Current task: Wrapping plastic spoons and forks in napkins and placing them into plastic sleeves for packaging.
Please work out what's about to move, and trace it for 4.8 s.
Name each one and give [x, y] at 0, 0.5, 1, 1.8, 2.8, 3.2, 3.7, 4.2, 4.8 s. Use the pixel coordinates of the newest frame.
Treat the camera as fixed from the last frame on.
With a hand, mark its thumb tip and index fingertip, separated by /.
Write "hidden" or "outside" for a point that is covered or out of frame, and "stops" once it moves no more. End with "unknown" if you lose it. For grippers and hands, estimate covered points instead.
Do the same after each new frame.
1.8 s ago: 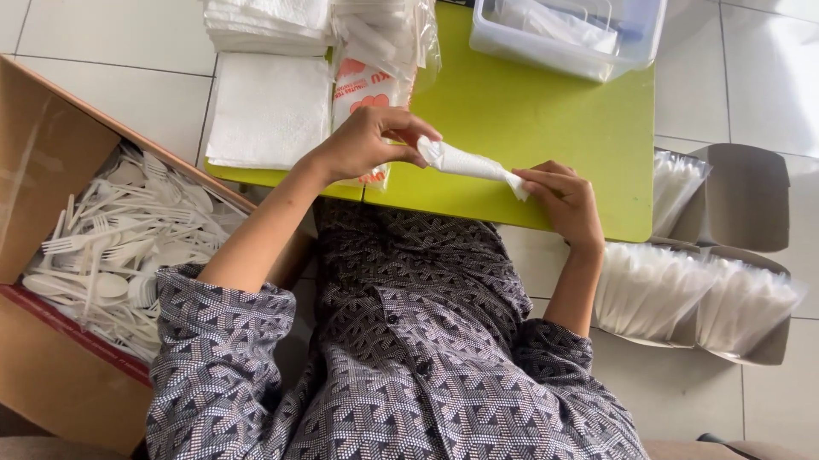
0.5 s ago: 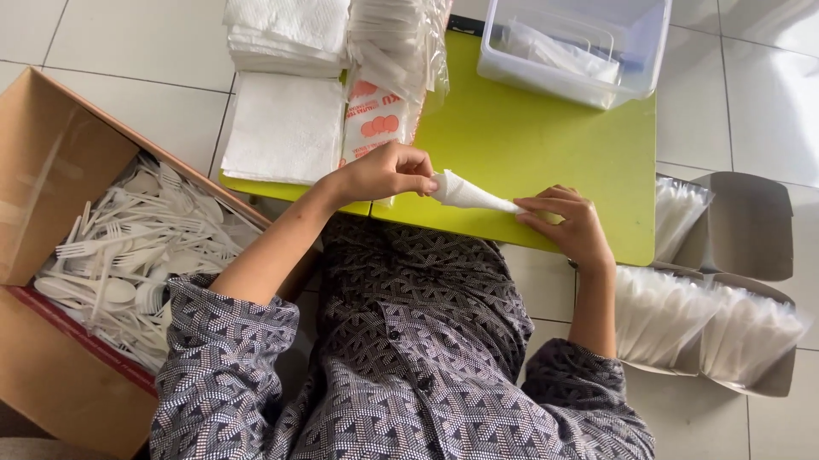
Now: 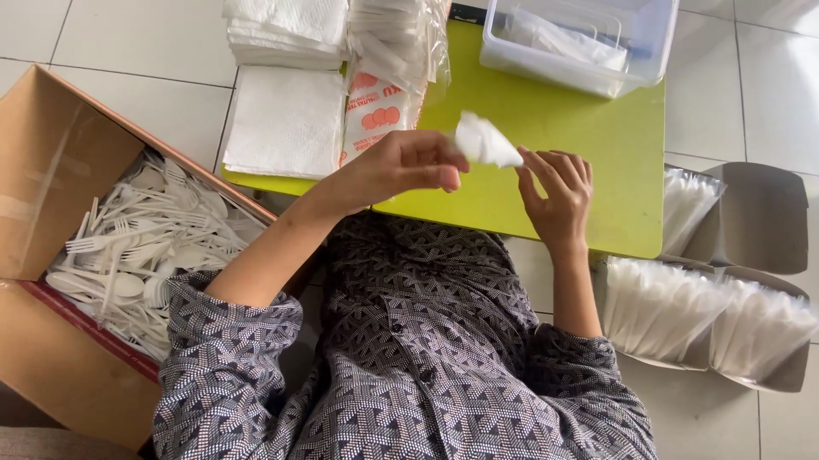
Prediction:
napkin-wrapped spoon and fork: [486, 142] [503, 105] [511, 101] [506, 97] [519, 116] [516, 115] [529, 115] [524, 138] [513, 149]
clear plastic sleeve: hidden hidden hidden [389, 227] [418, 242] [416, 249] [412, 250] [405, 249] [427, 225]
left hand: [457, 178]/[465, 174] [384, 212]/[373, 191] [364, 201]/[364, 202] [414, 271]/[409, 269] [444, 227]/[447, 196] [444, 220]/[445, 190] [442, 217]/[446, 203] [440, 217]/[447, 215] [441, 214]/[443, 204]
right hand: [523, 163]/[519, 148] [448, 175]/[449, 167] [457, 172]/[459, 162] [454, 174]/[456, 163] [471, 184]/[465, 171] [470, 185]/[466, 172] [478, 186]/[474, 172] [461, 203]/[461, 191] [458, 210]/[455, 194]

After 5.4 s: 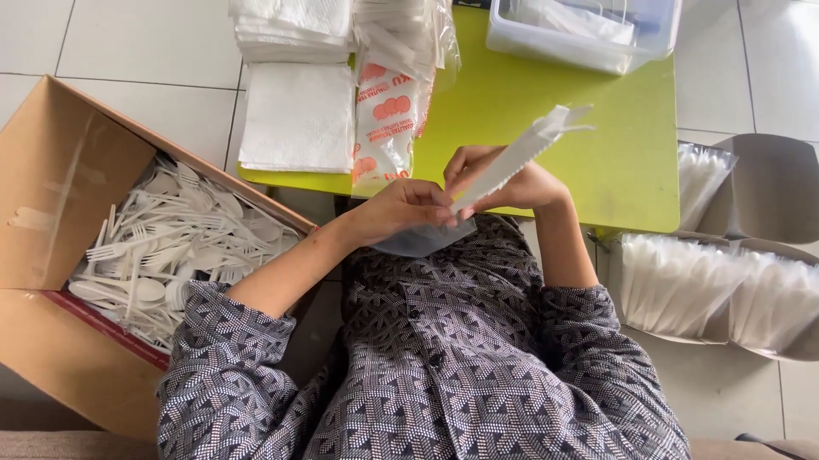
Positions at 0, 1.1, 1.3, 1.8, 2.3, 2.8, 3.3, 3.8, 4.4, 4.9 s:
napkin-wrapped spoon and fork: [514, 158] [503, 180] [483, 180] [435, 233] [423, 179] [439, 170] [437, 177] [440, 178] [417, 144] [562, 18]
clear plastic sleeve: [425, 236] [431, 244] [434, 250] [433, 241] [428, 188] [445, 178] [442, 177] [441, 179] [422, 135] [569, 9]
left hand: [446, 213]/[452, 212] [464, 215]/[468, 223] [463, 211]/[465, 212] [437, 172]/[449, 163] [365, 123]/[401, 104] [394, 131]/[391, 108] [410, 135]/[404, 108] [403, 124]/[396, 96] [381, 93]/[373, 42] outside
right hand: [462, 217]/[452, 194] [552, 158]/[545, 137] [524, 150]/[518, 132] [470, 191]/[428, 184] [448, 221]/[452, 207] [504, 195]/[500, 186] [499, 204]/[498, 181] [500, 186]/[489, 156] [492, 181]/[484, 157] [641, 24]/[642, 18]

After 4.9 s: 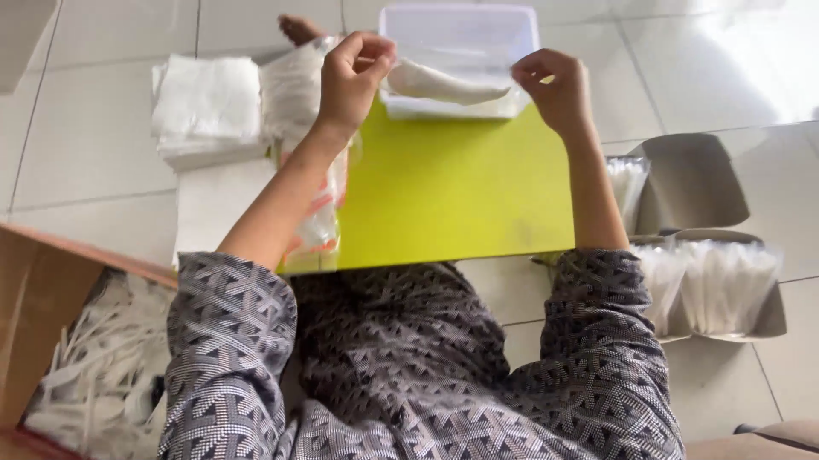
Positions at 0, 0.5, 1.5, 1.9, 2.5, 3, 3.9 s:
napkin-wrapped spoon and fork: [444, 86] [454, 55] [435, 76] hidden hidden hidden hidden
clear plastic sleeve: [448, 78] [455, 51] [436, 73] hidden hidden hidden hidden
left hand: [391, 59]/[393, 53] [407, 25]/[404, 13] [397, 65]/[390, 23] [359, 30]/outside outside/[99, 426] [166, 368]/[153, 351] [152, 383]/[121, 341]
right hand: [515, 76]/[514, 71] [513, 52]/[521, 32] [461, 86]/[472, 74] [448, 43]/[451, 20] outside [164, 296]/[153, 291] [174, 294]/[164, 287]

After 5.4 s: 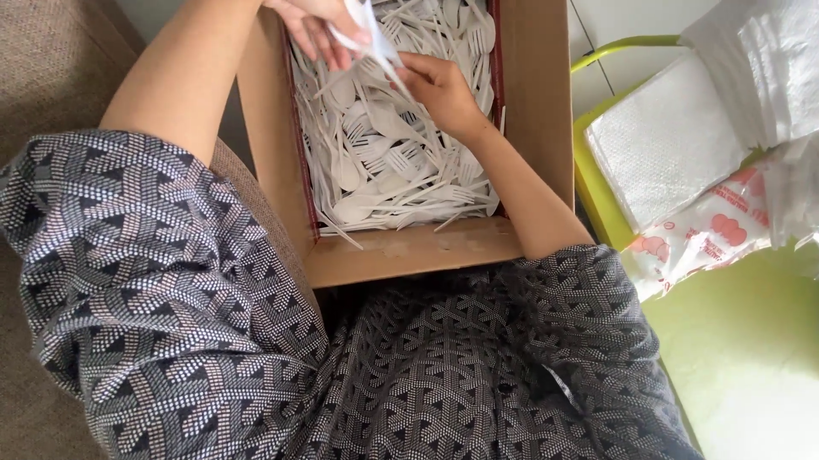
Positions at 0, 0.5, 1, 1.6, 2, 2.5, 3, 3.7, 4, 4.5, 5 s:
white plastic spoon and fork pair: [380, 45] [398, 37] outside outside outside outside outside outside outside outside outside
white paper napkin: hidden hidden hidden hidden [680, 106] [680, 106] [787, 165] outside outside outside [714, 431]
white paper napkin: hidden hidden hidden hidden hidden hidden [690, 156] outside [809, 410] [809, 410] [728, 388]
right hand: [398, 73]/[383, 56] [406, 58]/[394, 37] [454, 17]/[447, 37] [811, 75]/[798, 74] outside outside/[805, 179] outside outside outside outside outside

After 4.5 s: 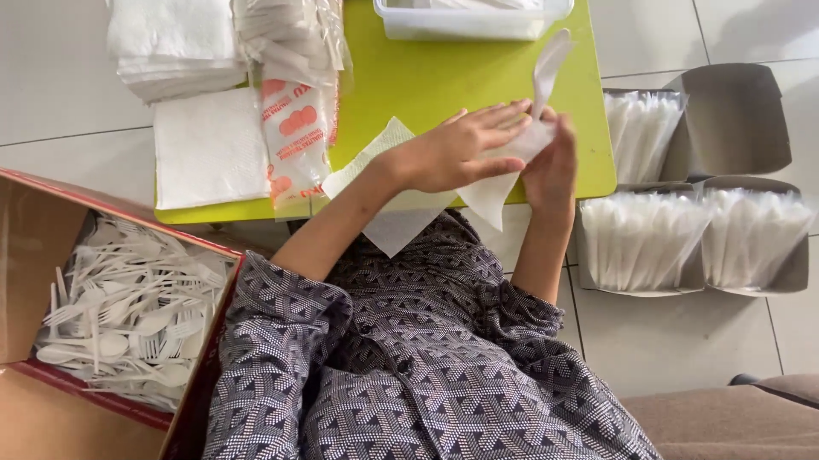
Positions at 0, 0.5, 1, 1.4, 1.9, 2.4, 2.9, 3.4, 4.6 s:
white plastic spoon and fork pair: [544, 83] [595, 84] [530, 125] [552, 114] [545, 128] [549, 132] [593, 131] [504, 213] [528, 52]
white paper napkin: [499, 179] [503, 180] [516, 142] [538, 116] [538, 110] [492, 124] [497, 168] [443, 193] [478, 128]
white paper napkin: [390, 192] [413, 197] [433, 183] [452, 178] stops
left hand: [524, 166]/[535, 124] [427, 185]/[453, 155] [467, 134]/[463, 126] [481, 143]/[481, 107] [468, 131]/[474, 106] [480, 159]/[471, 142] [462, 197]/[449, 192] [459, 220]/[451, 211] [459, 187]/[482, 170]
right hand: [571, 114]/[539, 111] [561, 112]/[565, 113] [509, 177]/[533, 136] [527, 151]/[554, 124] [541, 146]/[552, 136] [544, 134]/[549, 135] [555, 142]/[565, 142] [485, 211]/[496, 200] [562, 120]/[498, 74]

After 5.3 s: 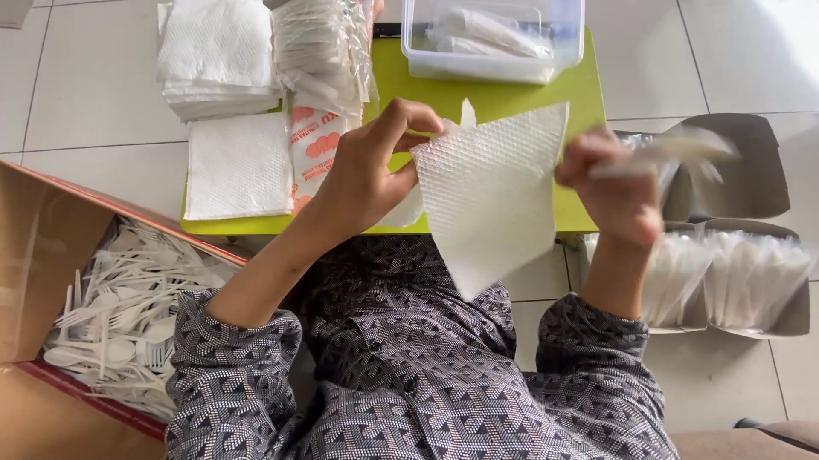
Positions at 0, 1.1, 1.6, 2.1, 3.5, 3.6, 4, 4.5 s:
white plastic spoon and fork pair: [655, 156] [474, 150] [493, 132] [513, 130] [517, 114] [514, 89] [477, 123] [485, 130]
white paper napkin: [493, 194] [447, 188] [429, 179] [438, 175] [446, 172] [434, 175] [424, 165] [423, 164]
left hand: [441, 163]/[432, 132] [436, 175]/[438, 148] [417, 163]/[423, 142] [398, 152]/[402, 142] [395, 168]/[394, 127] [384, 161]/[383, 118] [367, 180]/[376, 105] [393, 195]/[387, 136]
right hand: [641, 226]/[576, 151] [467, 174]/[471, 151] [465, 180]/[488, 128] [478, 160]/[488, 148] [495, 145]/[499, 123] [482, 140]/[485, 118] [461, 150]/[459, 127] [492, 145]/[481, 103]

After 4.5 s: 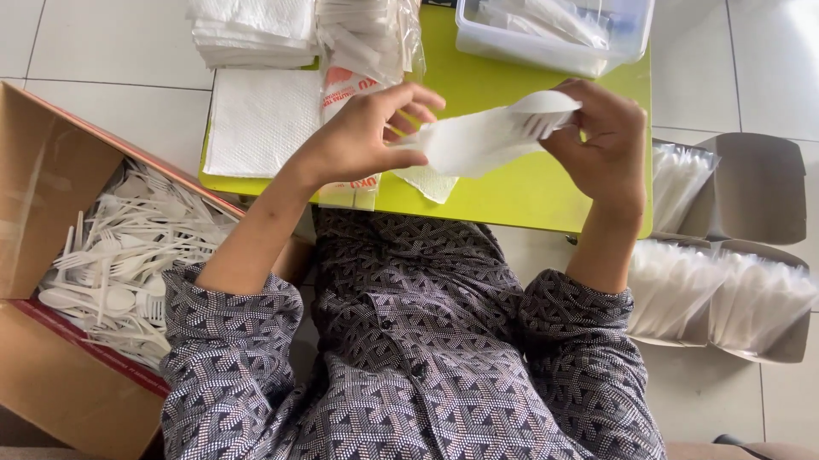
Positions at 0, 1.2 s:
white plastic spoon and fork pair: [543, 115] [632, 73]
white paper napkin: [471, 142] [497, 129]
white paper napkin: [430, 181] [398, 143]
left hand: [437, 170]/[437, 106] [416, 107]/[431, 88]
right hand: [546, 133]/[545, 84] [565, 117]/[581, 86]

